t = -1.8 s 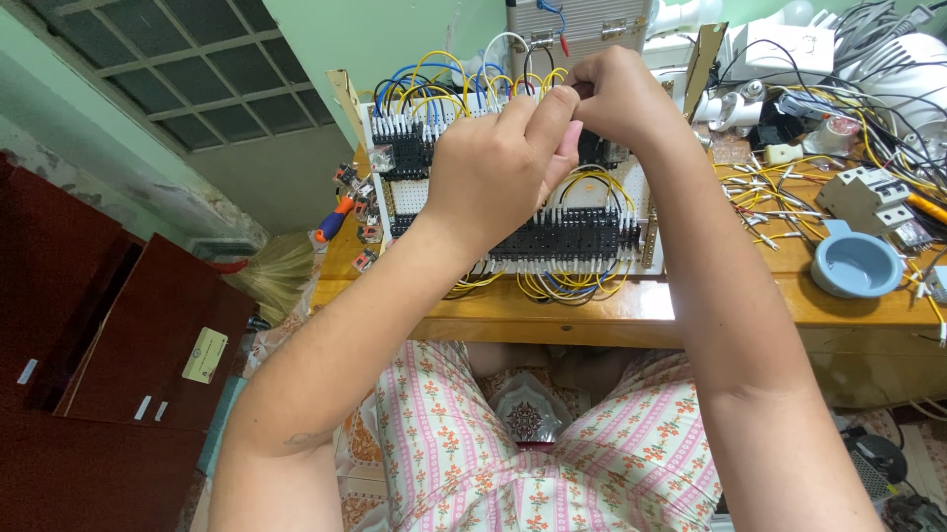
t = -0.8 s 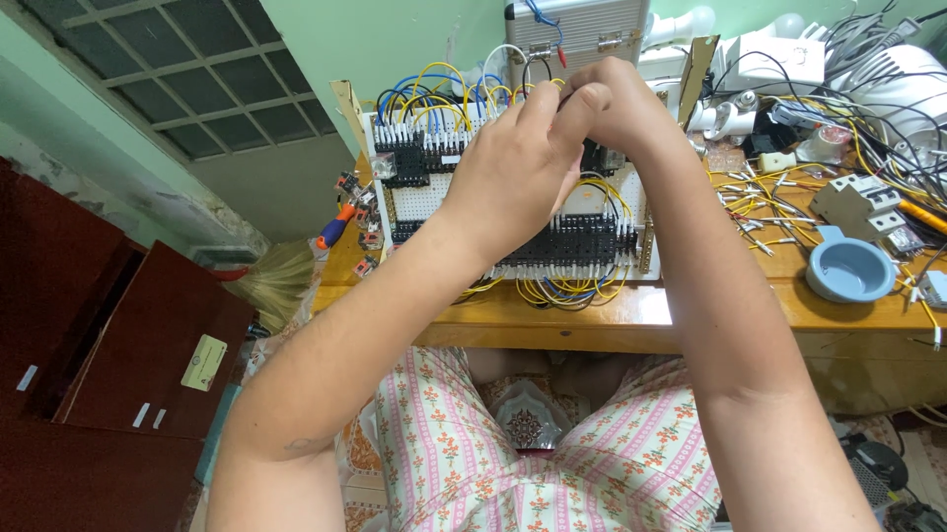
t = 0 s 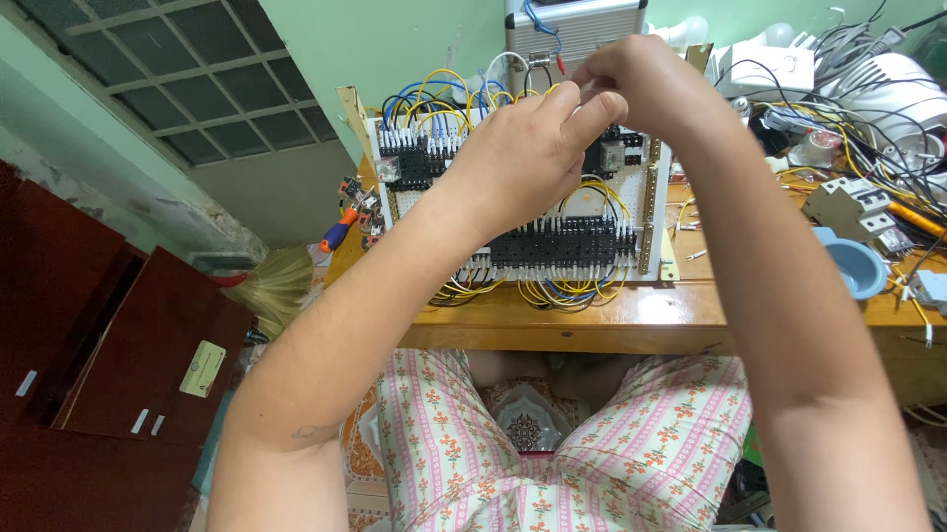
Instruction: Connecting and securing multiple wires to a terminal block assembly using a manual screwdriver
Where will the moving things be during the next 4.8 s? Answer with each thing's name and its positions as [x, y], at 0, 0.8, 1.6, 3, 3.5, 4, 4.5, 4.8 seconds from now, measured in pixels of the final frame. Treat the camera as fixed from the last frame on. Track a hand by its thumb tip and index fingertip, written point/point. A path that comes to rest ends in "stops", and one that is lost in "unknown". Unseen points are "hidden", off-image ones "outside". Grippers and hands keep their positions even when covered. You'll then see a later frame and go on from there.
left hand: [565, 150]/[609, 111] [569, 136]/[569, 119] [581, 149]/[615, 102] [607, 112]/[608, 40] [620, 124]/[614, 44] [598, 117]/[600, 79] [574, 130]/[574, 99] [577, 132]/[577, 100]
right hand: [610, 109]/[577, 102] [597, 93]/[598, 80] [597, 93]/[586, 92] [590, 96]/[585, 93] [587, 91]/[589, 100] [591, 98]/[585, 98] [581, 104]/[586, 97] [579, 102]/[583, 95]

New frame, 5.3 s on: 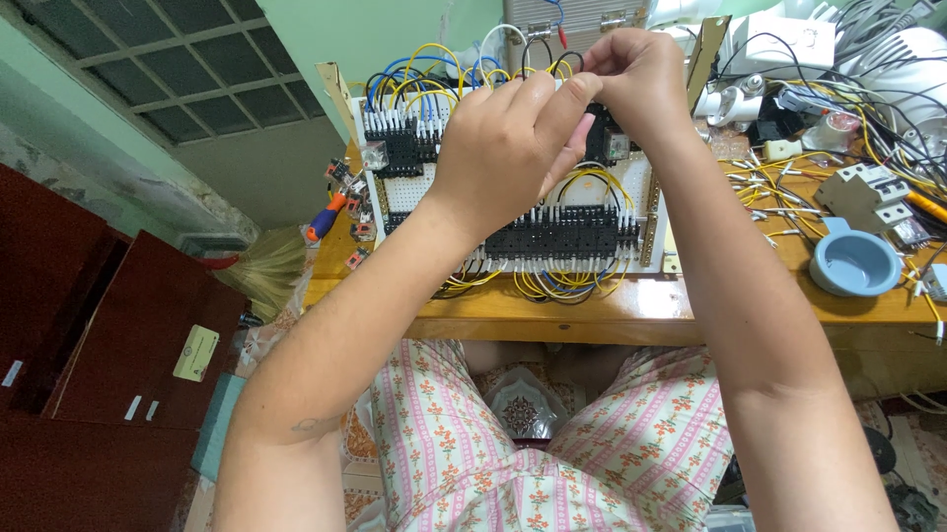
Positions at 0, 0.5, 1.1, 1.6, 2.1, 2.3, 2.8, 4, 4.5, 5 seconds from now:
orange and blue screwdriver: hidden hidden [605, 116] hidden hidden hidden hidden hidden [551, 119] [577, 110]
left hand: [588, 117]/[584, 85] [643, 128]/[637, 50] [633, 118]/[626, 87] [567, 111]/[571, 79] [559, 125]/[564, 89] [563, 123]/[567, 87] [563, 120]/[569, 86] [565, 119]/[565, 93] [585, 121]/[596, 83] [611, 110]/[616, 65]
right hand: [591, 87]/[583, 76] [609, 74]/[602, 79] [570, 86]/[588, 73] [581, 81]/[586, 71] [576, 81]/[584, 71] [578, 84]/[583, 73] [577, 78]/[588, 69] [577, 89]/[580, 78] [595, 81]/[576, 85] [592, 91]/[605, 87]

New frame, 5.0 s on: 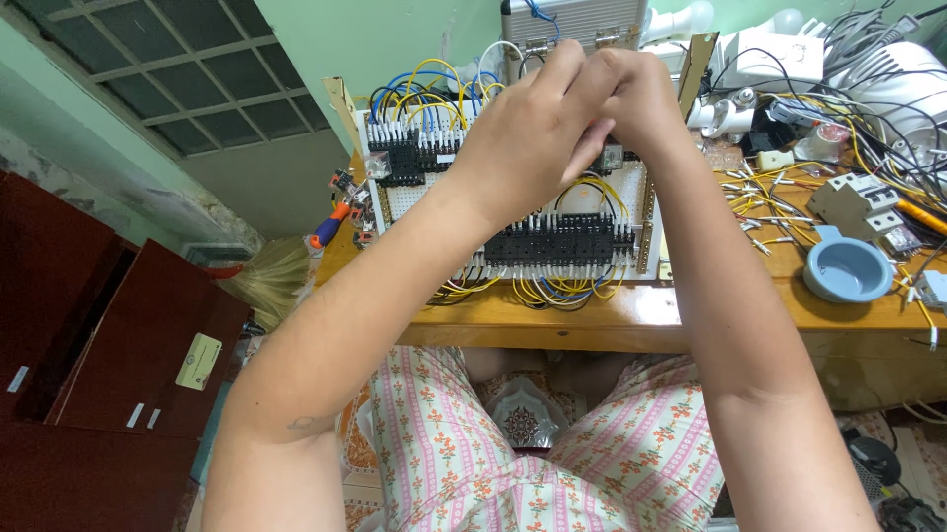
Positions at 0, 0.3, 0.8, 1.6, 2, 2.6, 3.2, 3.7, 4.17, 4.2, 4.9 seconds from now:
orange and blue screwdriver: [573, 122] [588, 116] [613, 108] [424, 250] [365, 359] [382, 373] [391, 373] stops
short yellow jumper wire: hidden hidden hidden hidden hidden hidden [706, 190] [834, 95] hidden hidden hidden
left hand: [605, 122]/[609, 79] [597, 134]/[627, 73] [582, 123]/[639, 106] [386, 260]/[402, 249] [374, 375]/[372, 353] [390, 380]/[394, 369] [401, 380]/[401, 370] stops
right hand: [589, 104]/[601, 101] [582, 90]/[580, 89] [601, 51]/[595, 62] [567, 109]/[586, 79] [672, 138]/[684, 144] [748, 258]/[738, 244] [693, 184]/[691, 185] [873, 92]/[868, 79] [717, 222]/[719, 206] [714, 227]/[719, 203] [727, 199]/[730, 196]

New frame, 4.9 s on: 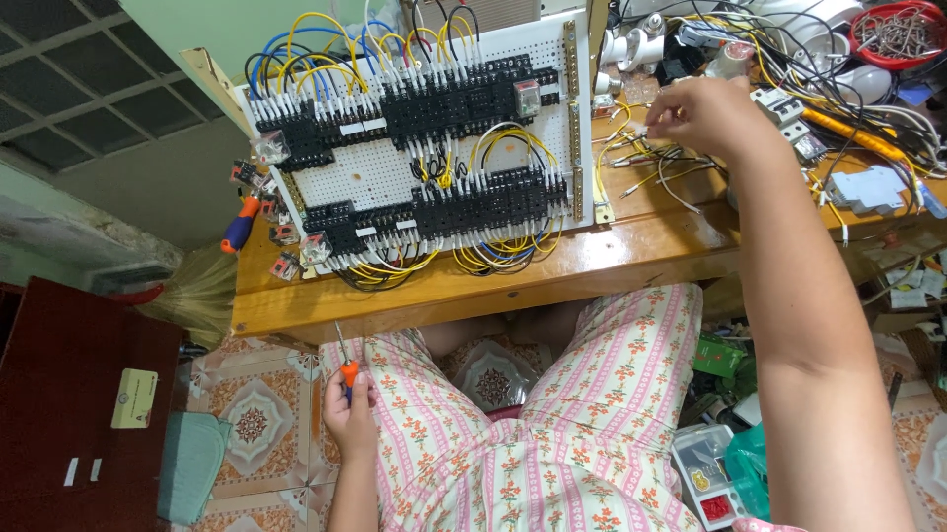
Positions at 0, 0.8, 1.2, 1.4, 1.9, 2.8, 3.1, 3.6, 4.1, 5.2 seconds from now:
orange and blue screwdriver: [349, 371] [354, 374] [434, 383] [460, 380] [446, 374] [467, 377] [478, 376] [471, 377] [479, 372] [479, 346]
short black jumper wire: hidden [642, 88] [489, 384] [496, 373] [503, 373] [521, 363] [515, 353] [517, 349] [514, 344] [513, 310]
left hand: [361, 376]/[359, 366] [364, 378]/[362, 369] [447, 381]/[458, 370] [487, 391]/[488, 376] [468, 376]/[470, 383] [491, 377]/[497, 385] [497, 379]/[502, 385] [492, 378]/[496, 385] [501, 373]/[504, 384] [498, 343]/[502, 353]
right hand: [649, 136]/[652, 132] [670, 92]/[651, 88] [513, 371]/[502, 370] [521, 365]/[503, 368] [529, 377]/[512, 373] [523, 385]/[523, 351] [515, 379]/[517, 355] [522, 371]/[522, 349] [513, 364]/[518, 340] [524, 330]/[518, 315]

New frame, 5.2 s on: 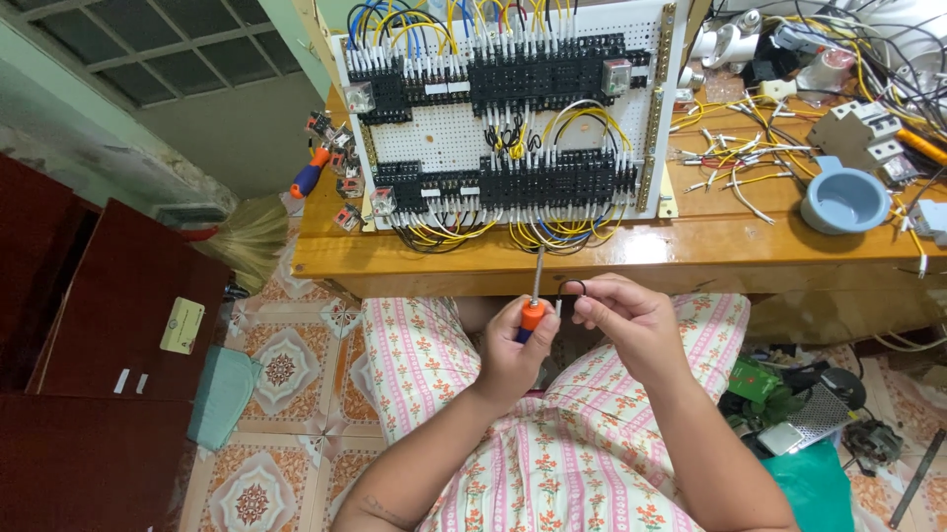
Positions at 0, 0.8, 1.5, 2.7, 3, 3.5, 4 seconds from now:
orange and blue screwdriver: [533, 312] [515, 84] [597, 57] hidden hidden hidden hidden
short black jumper wire: [571, 282] outside outside outside outside hidden hidden
left hand: [553, 311]/[554, 322] [505, 114]/[483, 77] [591, 75]/[639, 45] [613, 49]/[590, 8] [626, 74]/[600, 18] [584, 58]/outside [570, 18]/outside
right hand: [579, 304]/[575, 288] [570, 16]/[578, 9] [580, 34]/[568, 33] [574, 70]/[584, 64] [574, 35]/[585, 28] [589, 6]/[624, 5] [589, 23]/[590, 25]

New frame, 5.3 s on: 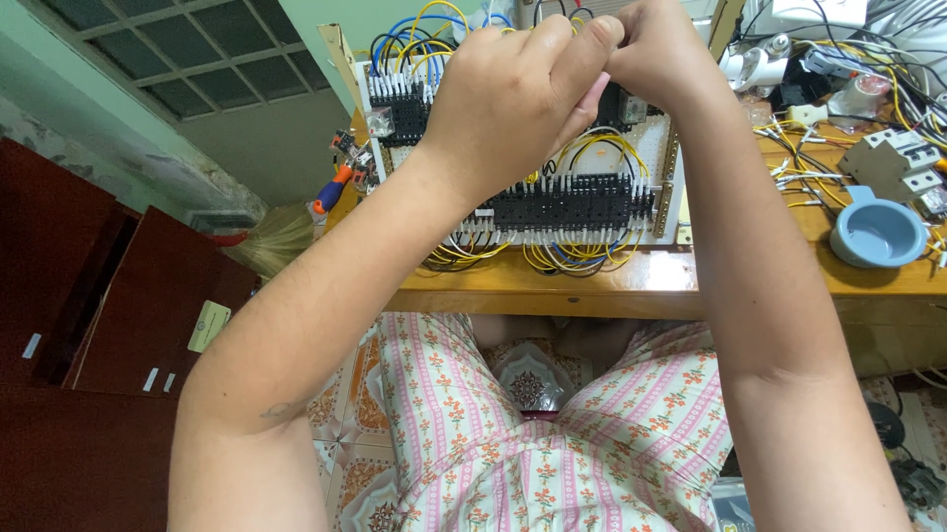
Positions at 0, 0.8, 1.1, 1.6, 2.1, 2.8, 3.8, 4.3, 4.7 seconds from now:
short black jumper wire: hidden hidden hidden [596, 25] [589, 18] [581, 9] hidden hidden [583, 12]
left hand: [598, 74]/[604, 28] [583, 111]/[644, 41] [592, 96]/[660, 25] [601, 101]/[656, 79] [598, 72]/[630, 28] [605, 99]/[656, 82] [686, 76]/outside [652, 71]/outside [644, 67]/[654, 19]
right hand: [605, 63]/[636, 57] [603, 57]/[616, 68] [621, 50]/[619, 61] [597, 37]/[596, 45] [624, 35]/[607, 31] [632, 41]/[614, 39] [645, 3]/[631, 27] outside/[661, 23] [635, 29]/[615, 27]

